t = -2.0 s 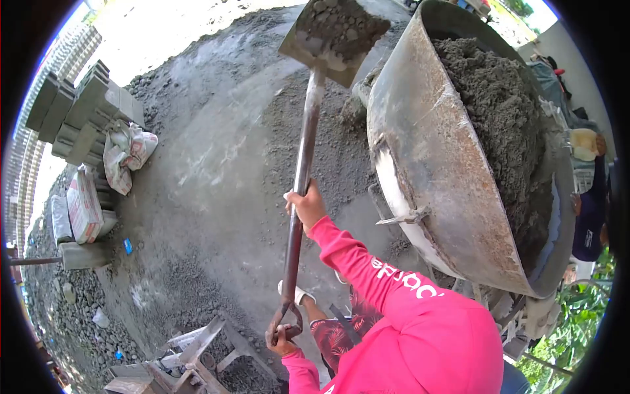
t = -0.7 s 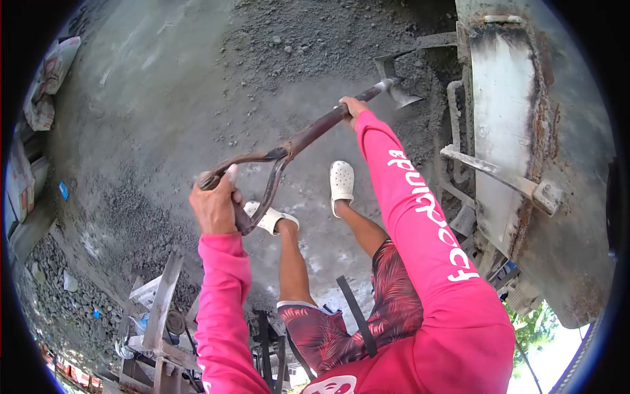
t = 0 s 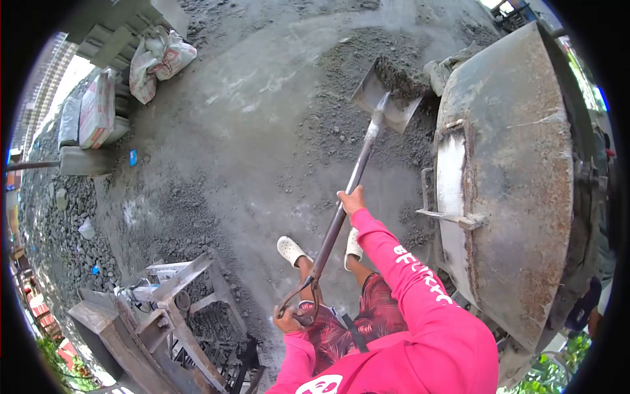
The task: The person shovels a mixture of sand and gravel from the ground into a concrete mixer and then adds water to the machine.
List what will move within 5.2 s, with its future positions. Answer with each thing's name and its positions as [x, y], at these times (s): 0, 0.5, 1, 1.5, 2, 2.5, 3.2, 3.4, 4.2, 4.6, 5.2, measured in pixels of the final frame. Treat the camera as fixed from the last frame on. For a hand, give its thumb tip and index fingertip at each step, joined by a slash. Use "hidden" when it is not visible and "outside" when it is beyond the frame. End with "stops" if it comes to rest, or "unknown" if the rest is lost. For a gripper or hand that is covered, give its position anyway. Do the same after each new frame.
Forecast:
metal shovel with D-handle: [355, 177] [464, 176] [272, 234] [283, 129] [297, 80] [313, 40] outside outside [297, 181] [362, 42] [361, 48]
left hand: [291, 307]/[290, 306] [298, 318]/[294, 323] [248, 345]/[247, 348] [251, 193]/[249, 193] [248, 120]/[248, 123] [280, 53]/[278, 55] [332, 21]/[328, 20] [336, 66]/[330, 63] [244, 249]/[240, 251] [346, 56]/[346, 58] [330, 58]/[325, 59]
right hand: [340, 192]/[352, 188] [468, 158]/[467, 127] [270, 238]/[274, 235] [287, 144]/[291, 147] [295, 100]/[297, 103] [314, 56]/[316, 59] outside outside [290, 193]/[297, 196] [373, 80]/[361, 85] [355, 60]/[358, 69]

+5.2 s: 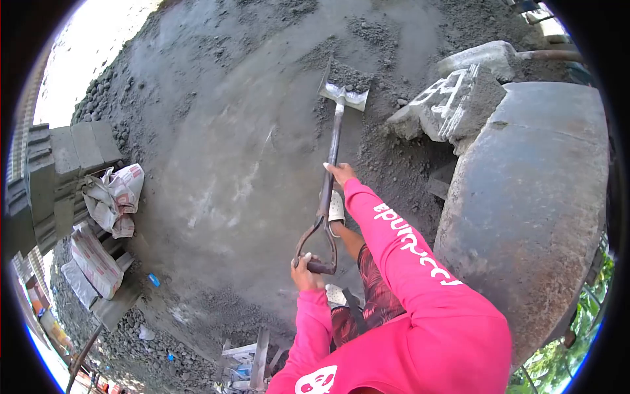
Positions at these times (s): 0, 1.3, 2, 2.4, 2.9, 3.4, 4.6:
metal shovel with D-handle: [332, 163] [332, 338] [352, 292] [334, 268] [327, 279] [384, 299] hidden
left hand: [309, 256]/[303, 254] outside [340, 310]/[338, 310] [310, 310]/[306, 309] [299, 362]/[296, 364] [246, 364]/[244, 365] [35, 274]/[31, 278]
right hand: [327, 165]/[334, 167] [325, 341]/[327, 341] [364, 280]/[364, 273] [357, 283]/[359, 281] [322, 271]/[323, 273] [364, 292]/[377, 283] unknown

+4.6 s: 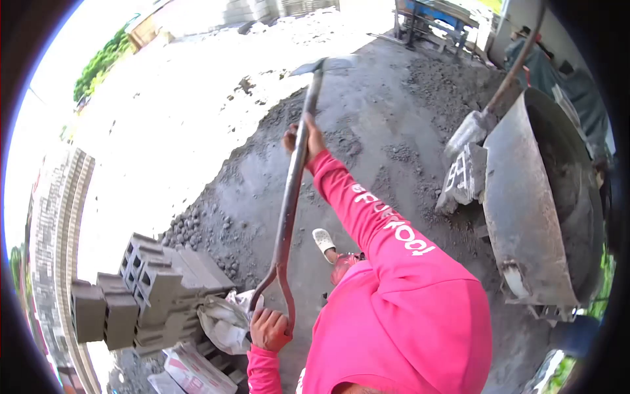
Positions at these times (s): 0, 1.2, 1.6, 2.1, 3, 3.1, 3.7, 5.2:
metal shovel with D-handle: [298, 158] [192, 162] [185, 144] [163, 112] [216, 163] [217, 163] [208, 155] [373, 90]
left hand: [287, 322]/[282, 326] [189, 174]/[192, 167] [184, 143]/[183, 142] [155, 121]/[152, 125] [206, 185]/[205, 186] [210, 184]/[209, 186] [176, 186]/[175, 187] [287, 126]/[287, 123]
right hand: [311, 116]/[297, 128] [256, 128]/[265, 126] [320, 202]/[325, 204] [209, 131]/[220, 137] [223, 166]/[224, 166] [224, 166]/[225, 166] [208, 162]/[209, 163] [373, 78]/[373, 84]

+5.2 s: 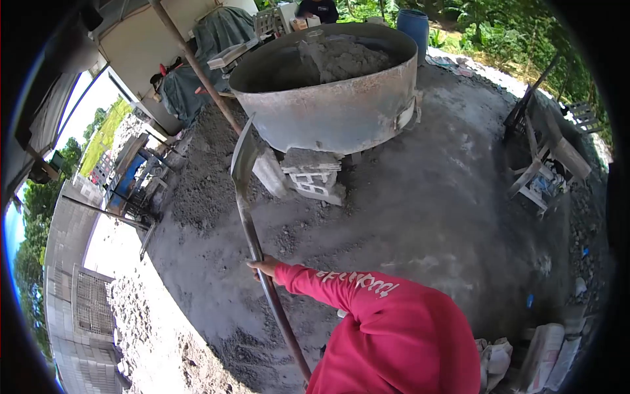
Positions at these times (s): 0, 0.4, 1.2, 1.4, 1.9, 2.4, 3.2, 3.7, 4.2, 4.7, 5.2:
metal shovel with D-handle: [261, 266] [278, 347] [354, 392] [337, 389] [249, 384] outside [295, 364] [242, 167] [268, 230] outside outside
left hand: [308, 367]/[304, 367] outside outside outside [276, 390]/[278, 390] outside outside [244, 264]/[241, 273] [291, 352]/[284, 352] outside outside
right hand: [247, 263]/[253, 265] [277, 361]/[282, 357] [363, 385]/[363, 383] [347, 386]/[348, 384] [256, 367]/[257, 363] [284, 376]/[286, 365] [300, 371]/[302, 371] [236, 143]/[241, 147] [257, 196]/[262, 199] [285, 390]/[287, 388] outside

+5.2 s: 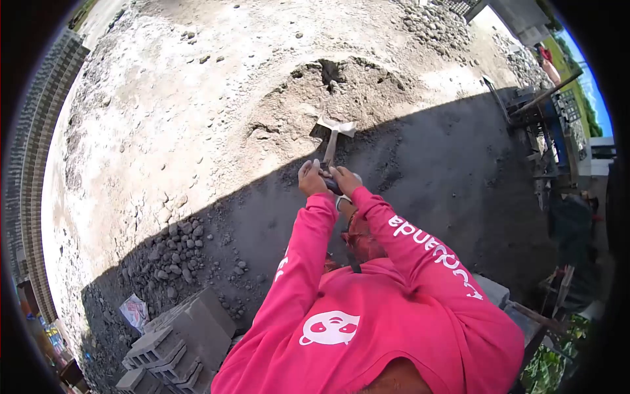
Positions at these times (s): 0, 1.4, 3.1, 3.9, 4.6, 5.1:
metal shovel with D-handle: [329, 158] [321, 134] [500, 320] [459, 363] [395, 375] [385, 370]
left hand: [315, 162]/[312, 162] [283, 178]/[280, 181] [464, 295]/[466, 294] [400, 356]/[407, 354] [377, 379]/[377, 376] [379, 372]/[379, 369]
right hand: [333, 168]/[334, 172] [321, 129]/[319, 133] [507, 312]/[504, 313] [466, 357]/[462, 353] [338, 392]/[333, 391] outside/[302, 393]

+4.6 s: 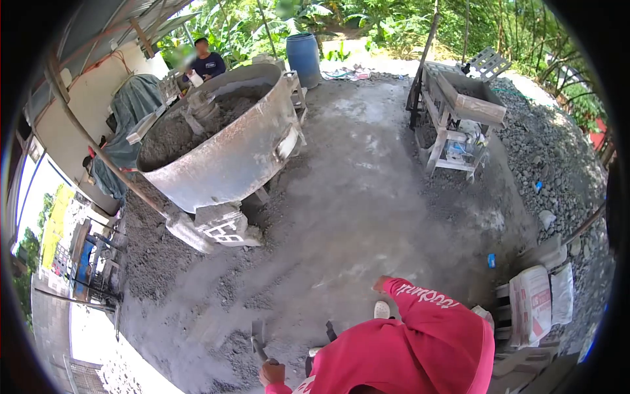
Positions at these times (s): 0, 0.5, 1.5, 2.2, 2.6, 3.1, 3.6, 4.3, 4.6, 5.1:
metal shovel with D-handle: [260, 352] [277, 345] [293, 351] [312, 374] [306, 381] outside outside outside outside outside
left hand: [279, 367]/[279, 366] [283, 350]/[282, 351] [297, 364]/[289, 359] [314, 392]/[309, 391] [313, 391]/[299, 388] outside outside outside outside outside
right hand: [372, 289]/[378, 292] [418, 297]/[418, 296] [389, 246]/[390, 249] [380, 269]/[384, 270] [373, 306]/[377, 305] [309, 343]/[318, 344] outside outside outside outside

